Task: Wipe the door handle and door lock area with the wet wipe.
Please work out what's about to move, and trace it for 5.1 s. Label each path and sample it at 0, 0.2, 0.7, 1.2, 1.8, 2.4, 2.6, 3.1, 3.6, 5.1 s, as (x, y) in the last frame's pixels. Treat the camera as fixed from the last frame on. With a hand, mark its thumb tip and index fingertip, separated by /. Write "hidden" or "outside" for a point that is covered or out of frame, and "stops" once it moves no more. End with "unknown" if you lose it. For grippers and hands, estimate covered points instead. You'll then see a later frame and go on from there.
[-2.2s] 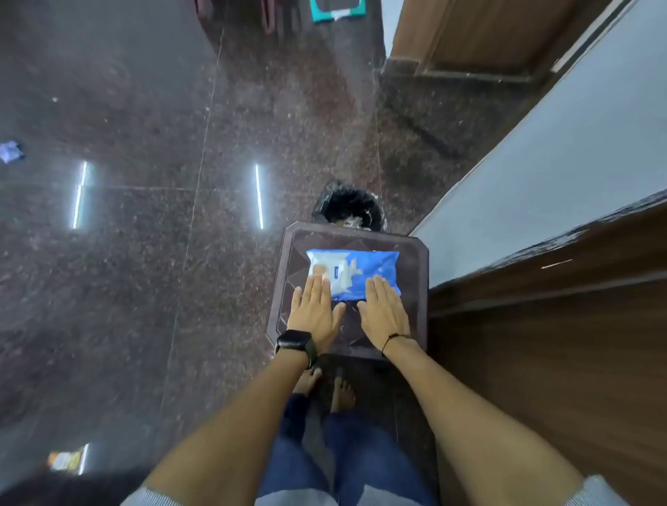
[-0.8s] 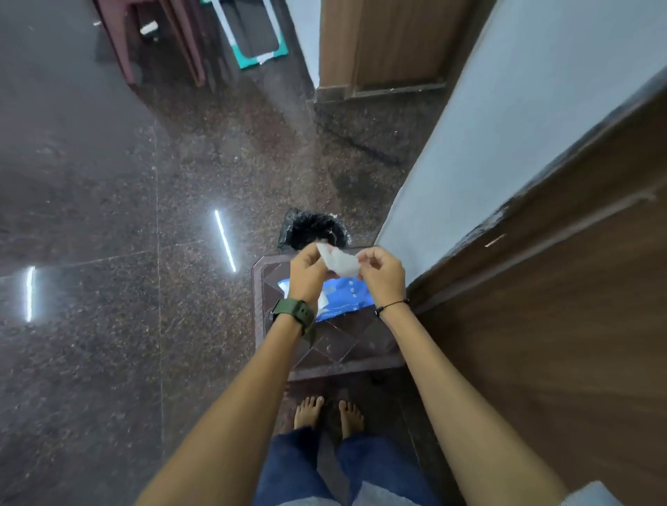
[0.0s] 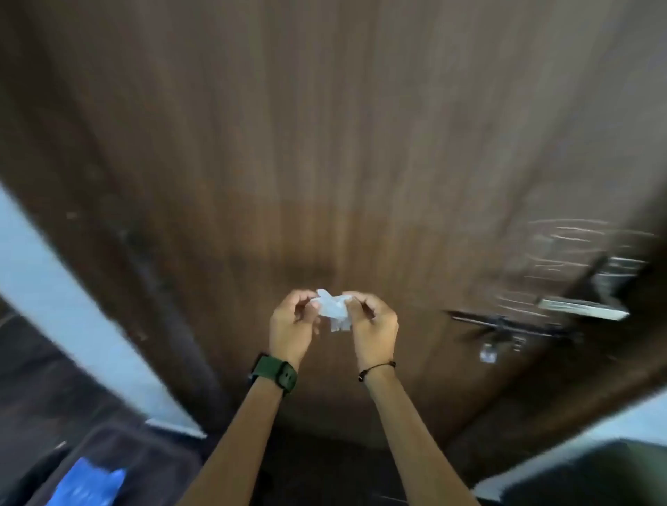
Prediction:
white wet wipe: (332, 307) (448, 299) (622, 303) (600, 287) (607, 303) (602, 318) (594, 312) (594, 318) (593, 305) (609, 309)
left hand: (315, 303)/(322, 298) (415, 291)/(427, 289) (557, 277)/(577, 268) (555, 290)/(576, 281) (562, 294)/(580, 288) (563, 290)/(581, 287) (558, 289)/(576, 287) (542, 291)/(557, 291) (533, 293)/(551, 293) (524, 289)/(547, 281)
right hand: (349, 301)/(341, 297) (471, 298)/(467, 292) outside/(654, 309) (617, 288)/(611, 290) (614, 316)/(603, 300) (621, 309)/(609, 294) (620, 300)/(603, 284) (636, 315)/(609, 296) (649, 331)/(586, 291) (624, 321)/(628, 304)

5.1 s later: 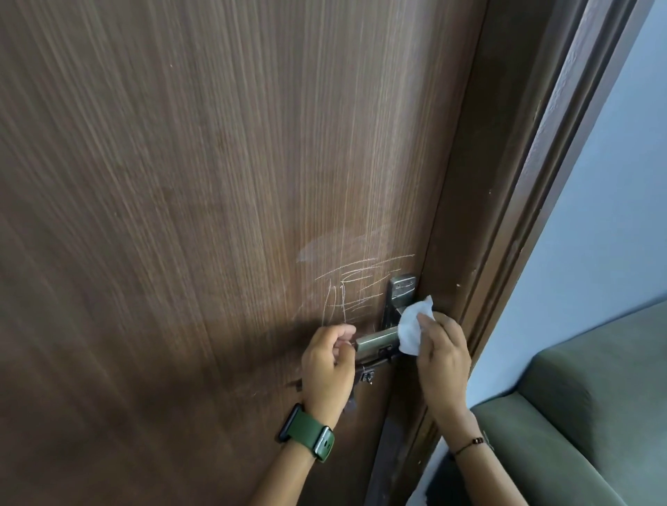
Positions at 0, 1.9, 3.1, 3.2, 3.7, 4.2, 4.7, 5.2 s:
white wet wipe: (413, 324) (381, 366) (429, 309) (418, 279) (405, 299) (392, 295) (416, 264) (380, 292)
left hand: (343, 340)/(357, 325) (342, 333)/(360, 324) (358, 344)/(370, 328) stops
right hand: (425, 331)/(422, 315) (380, 374)/(374, 377) (423, 316)/(422, 310) (421, 290)/(422, 277) (414, 295)/(416, 283) (401, 297)/(398, 295) (416, 285)/(417, 279) (396, 301)/(389, 300)

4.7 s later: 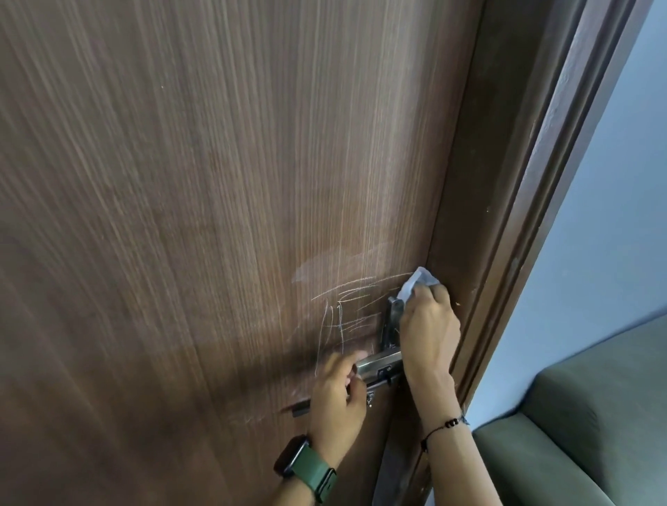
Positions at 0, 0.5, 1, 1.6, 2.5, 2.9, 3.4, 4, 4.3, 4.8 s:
white wet wipe: (416, 282) (379, 311) (380, 338) (413, 297) (395, 344) (390, 344) (387, 347) (398, 335) (404, 328) (417, 315)
right hand: (416, 303)/(416, 297) (396, 320)/(388, 320) (393, 339)/(384, 329) (417, 319)/(409, 306) (431, 338)/(380, 348) (383, 349)/(383, 353) (382, 362)/(388, 358) (390, 357)/(407, 341) (405, 361)/(399, 355) (406, 334)/(398, 318)

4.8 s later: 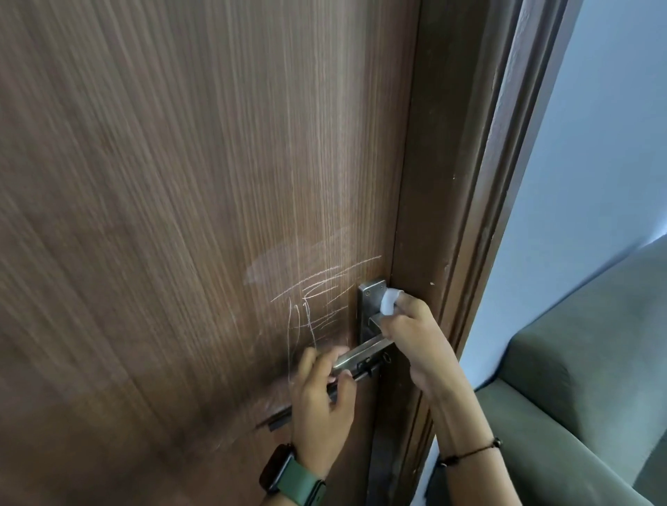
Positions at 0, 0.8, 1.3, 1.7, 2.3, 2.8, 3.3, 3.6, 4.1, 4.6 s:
white wet wipe: (390, 302) (387, 304) (384, 309) (380, 313) (359, 252) (342, 258) (338, 268) (341, 264) (353, 270) (355, 302)
brown wooden door: (198, 240) (198, 240) (198, 240) (283, 191) (238, 192) (230, 178) (213, 182) (206, 189) (191, 197) (180, 206)
metal lever door handle: (364, 352) (372, 334) (377, 342) (377, 340) (346, 283) (337, 273) (333, 275) (335, 276) (336, 280) (341, 292)
left hand: (346, 368)/(352, 345) (371, 340)/(373, 329) (380, 351)/(364, 353) (376, 340)/(371, 358) (345, 292)/(327, 303) (338, 287)/(320, 299) (338, 285)/(320, 296) (339, 284)/(321, 295) (342, 286)/(325, 297) (345, 292)/(328, 310)
right hand: (381, 323)/(371, 308) (390, 318)/(386, 322) (392, 315)/(384, 324) (382, 320)/(383, 304) (360, 250)/(351, 249) (338, 253)/(329, 258) (336, 251)/(327, 257) (341, 255)/(334, 257) (352, 275)/(346, 283) (350, 306)/(339, 306)

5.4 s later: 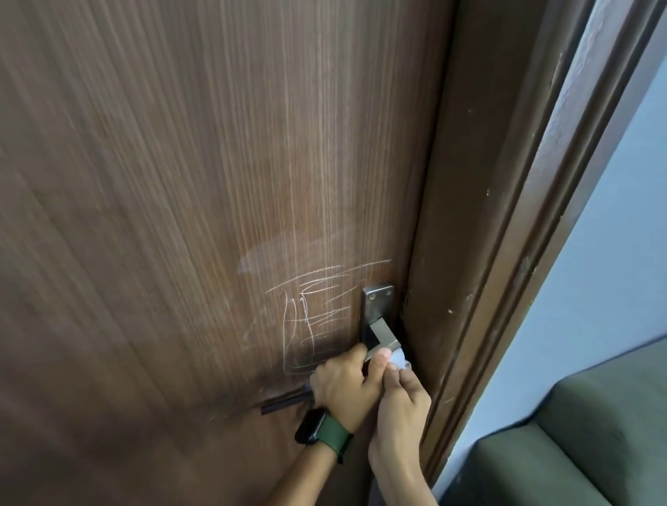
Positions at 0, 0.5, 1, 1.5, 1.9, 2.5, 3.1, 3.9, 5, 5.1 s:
white wet wipe: (397, 359) (404, 370) (380, 308) (373, 317) (328, 356) (406, 366) (346, 364) (372, 338) (386, 273) (371, 293)
brown wooden door: (206, 240) (211, 249) (134, 247) stops
metal lever door handle: (376, 351) (388, 374) (374, 389) (331, 410) stops
left hand: (387, 353)/(368, 364) (397, 368)/(379, 372) (344, 352)/(357, 354) (310, 397)/(336, 362) (300, 403)/(333, 371) (302, 403)/(331, 368) (306, 384)/(328, 356) (313, 393)/(337, 367) (293, 366)/(320, 332) (289, 368)/(315, 333)
right hand: (389, 367)/(373, 374) (398, 378)/(377, 381) (401, 335)/(390, 314) (392, 331)/(388, 321) (337, 430)/(332, 390) (379, 379)/(385, 355) (318, 388)/(317, 359) (389, 339)/(380, 324) (380, 304)/(394, 271) (364, 326)/(374, 291)

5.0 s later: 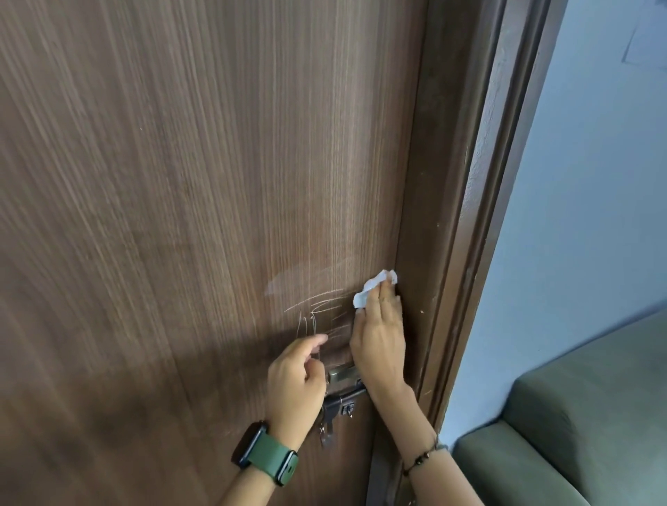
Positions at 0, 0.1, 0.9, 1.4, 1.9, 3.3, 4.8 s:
white wet wipe: (373, 288) (362, 304) (355, 300) (364, 295) (327, 303) (315, 307) (340, 326)
left hand: (308, 360)/(327, 333) (304, 362)/(324, 334) (294, 373)/(314, 345) (281, 361)/(300, 334) (264, 369)/(282, 338) (239, 385)/(263, 356) (253, 381)/(276, 353)
right hand: (370, 312)/(379, 286) (359, 330)/(364, 303) (348, 332)/(354, 297) (368, 326)/(369, 291) (324, 335)/(329, 302) (304, 341)/(325, 307) (333, 370)/(350, 348)

